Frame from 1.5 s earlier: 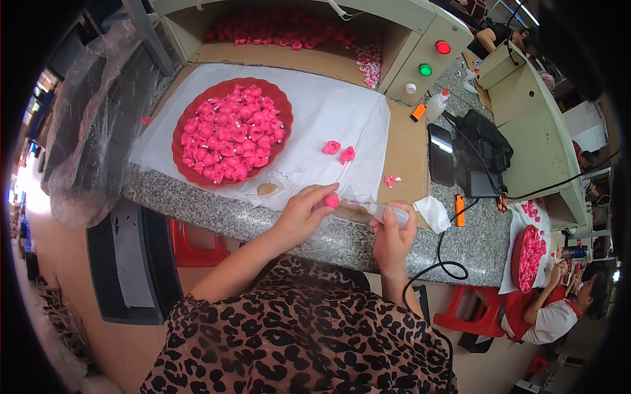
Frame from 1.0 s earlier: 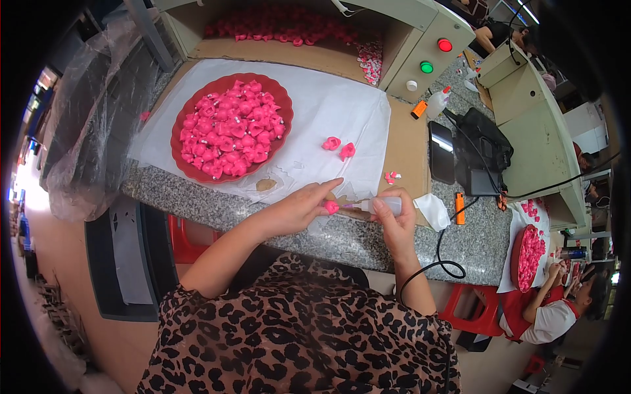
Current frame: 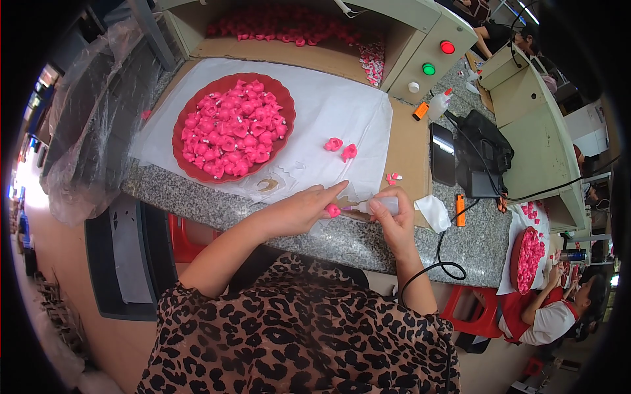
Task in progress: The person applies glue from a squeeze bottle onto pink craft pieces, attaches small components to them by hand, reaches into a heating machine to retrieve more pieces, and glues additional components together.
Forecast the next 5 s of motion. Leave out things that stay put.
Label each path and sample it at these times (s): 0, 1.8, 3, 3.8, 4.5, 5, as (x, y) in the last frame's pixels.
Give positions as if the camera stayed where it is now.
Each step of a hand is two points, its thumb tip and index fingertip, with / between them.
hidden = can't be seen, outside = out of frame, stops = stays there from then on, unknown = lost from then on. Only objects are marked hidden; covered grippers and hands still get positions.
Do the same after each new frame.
translucent glue squeeze bottle: (381, 206) (381, 219) (407, 184) (414, 197) (390, 200) (374, 217)
small pink and white component: (392, 182) (392, 182) (392, 182) (396, 196) (374, 201) (354, 207)
left hand: (329, 216)/(345, 185) (330, 215)/(336, 180) (341, 213)/(338, 205) (338, 214)/(338, 208) (336, 210)/(344, 199) (339, 211)/(343, 199)
right hand: (374, 205)/(379, 201) (374, 217)/(379, 214) (393, 182)/(398, 182) (399, 195)/(404, 197) (383, 200)/(388, 196) (358, 208)/(356, 209)

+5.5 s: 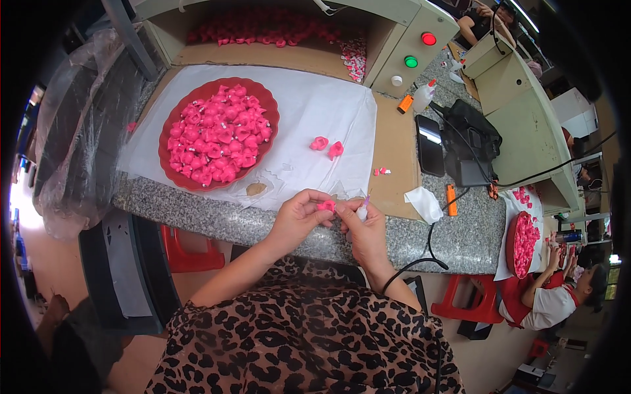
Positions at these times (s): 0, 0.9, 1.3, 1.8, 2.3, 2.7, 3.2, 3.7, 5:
pink craft piece: (326, 206) (343, 207) (340, 201) (344, 201) (343, 201) (346, 204) (336, 205) stops
left hand: (330, 214)/(332, 201) (347, 213)/(353, 197) (347, 204)/(358, 203) (351, 205)/(358, 204) (353, 206)/(358, 205) (355, 208)/(357, 209) (343, 209)/(348, 212) (345, 207)/(352, 207) (342, 214)/(347, 199)
right hand: (341, 208)/(342, 208) (355, 206)/(351, 209) (352, 201)/(348, 205) (356, 201)/(350, 205) (356, 200)/(351, 207) (359, 203)/(354, 210) (347, 207)/(340, 210) stops

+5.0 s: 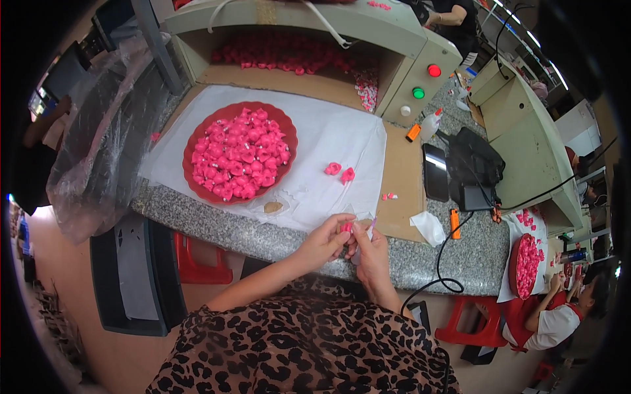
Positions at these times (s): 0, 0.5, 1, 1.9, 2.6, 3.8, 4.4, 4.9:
translucent glue squeeze bottle: (367, 236) (364, 241) (369, 237) (366, 251) (359, 245) (391, 212) (377, 235) (377, 235)
pink craft piece: (347, 228) (350, 228) (355, 230) (336, 216) hidden hidden hidden hidden
pink craft piece: (332, 169) (332, 169) (332, 169) (332, 169) hidden (337, 207) (335, 212) (336, 213)
left hand: (350, 235)/(355, 222) (352, 232)/(362, 233) (358, 232)/(364, 236) (344, 226)/(343, 216) (332, 182)/(335, 166) (342, 218)/(342, 207) (339, 221)/(337, 211) (340, 221)/(338, 212)
right hand: (359, 227)/(353, 232) (359, 228)/(354, 231) (362, 228)/(358, 233) (368, 230)/(366, 234) (365, 231)/(357, 231) (394, 214)/(394, 207) (373, 234)/(379, 230) (371, 235)/(379, 230)

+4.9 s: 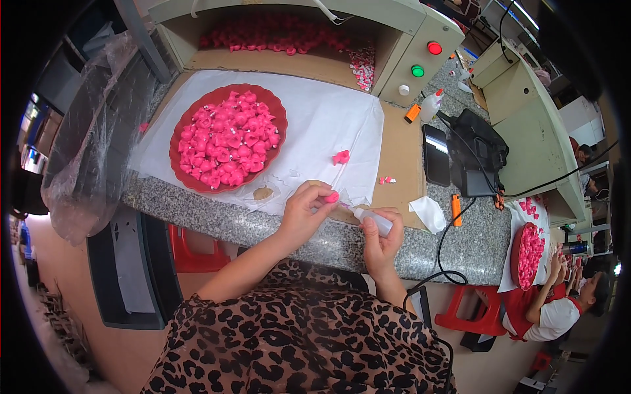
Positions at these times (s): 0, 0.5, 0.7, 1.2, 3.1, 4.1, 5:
pink craft piece: (331, 197) (331, 197) (331, 197) (331, 198) (332, 211) stops

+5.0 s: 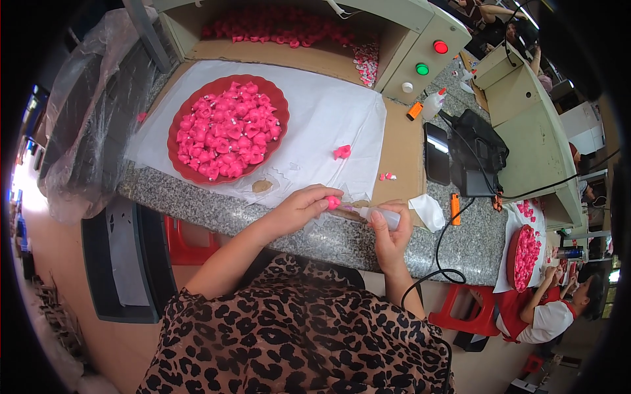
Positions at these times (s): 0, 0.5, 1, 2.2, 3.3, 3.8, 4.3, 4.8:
translucent glue squeeze bottle: (382, 217) (381, 218) (378, 220) (401, 184) (375, 210) (369, 207) (359, 208) (356, 211)
small pink and white component: (390, 176) (390, 176) (390, 176) (388, 178) (347, 202) (346, 204) hidden hidden
right hand: (376, 215)/(382, 213) (375, 217)/(380, 215) (373, 218)/(378, 217) (392, 182)/(394, 178) (355, 204)/(354, 204) (356, 200)/(351, 202) (344, 202)/(338, 203) (344, 203)/(337, 208)

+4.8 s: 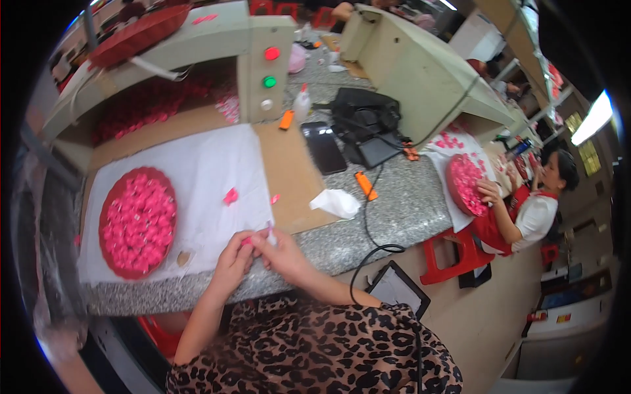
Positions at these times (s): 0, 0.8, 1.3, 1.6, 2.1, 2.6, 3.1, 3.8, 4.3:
translucent glue squeeze bottle: (272, 239) (278, 242) (277, 243) (278, 240) (283, 253) (276, 249) (287, 219) (283, 234) (282, 235)
pink craft piece: (231, 197) (231, 197) (231, 197) (231, 197) (231, 197) (233, 196) (233, 224) (233, 231) (234, 232)
left hand: (253, 245)/(259, 234) (262, 245)/(269, 242) (263, 243)/(270, 243) (265, 246)/(263, 238) (238, 242)/(253, 235) (242, 200)/(231, 184) (242, 230)/(241, 221) (242, 237)/(237, 229) (241, 237)/(236, 229)
right hand: (257, 238)/(255, 245) (266, 237)/(263, 245) (265, 238)/(264, 247) (267, 234)/(266, 242) (275, 230)/(269, 241) (279, 236)/(269, 238) (285, 224)/(286, 213) (275, 236)/(282, 229) (274, 238)/(281, 230)

